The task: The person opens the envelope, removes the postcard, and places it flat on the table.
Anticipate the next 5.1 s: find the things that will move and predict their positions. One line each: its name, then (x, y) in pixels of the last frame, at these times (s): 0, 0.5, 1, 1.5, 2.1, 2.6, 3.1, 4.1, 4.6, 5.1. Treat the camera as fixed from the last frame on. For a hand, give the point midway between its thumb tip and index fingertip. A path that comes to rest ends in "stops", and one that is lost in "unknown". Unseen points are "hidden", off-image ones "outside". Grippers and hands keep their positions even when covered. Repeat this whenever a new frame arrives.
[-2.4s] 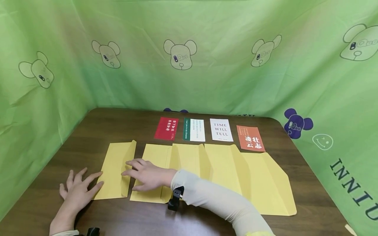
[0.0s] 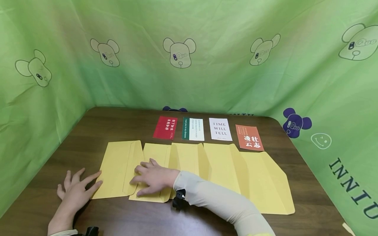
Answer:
right hand: (144, 189) (143, 183) (139, 181) stops

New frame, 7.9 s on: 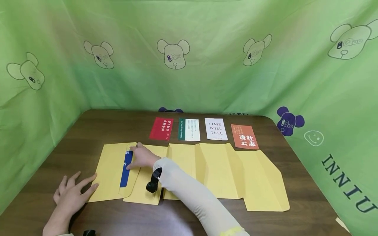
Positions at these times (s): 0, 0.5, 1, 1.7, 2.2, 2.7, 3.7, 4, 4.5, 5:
blue postcard with white text: (126, 169) (126, 169) (125, 169) (125, 168) (125, 168) (125, 168) (126, 168) (128, 167) (131, 167) (135, 165)
right hand: (138, 157) (139, 159) (138, 159) (137, 156) (138, 154) (138, 155) (143, 156) (146, 155) (150, 154) (156, 152)

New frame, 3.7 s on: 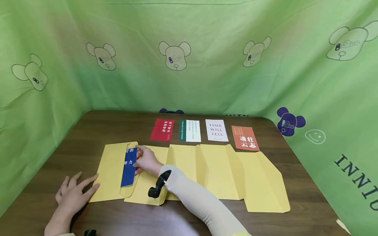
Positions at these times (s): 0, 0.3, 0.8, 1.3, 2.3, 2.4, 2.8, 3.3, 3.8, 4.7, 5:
blue postcard with white text: (128, 168) (129, 168) (132, 167) (136, 166) (144, 159) (145, 158) (143, 155) (141, 150) (140, 145) (136, 136) (138, 133)
right hand: (144, 156) (147, 156) (151, 155) (157, 153) (164, 146) (164, 146) (161, 145) (159, 145) (159, 142) (155, 143) (157, 140)

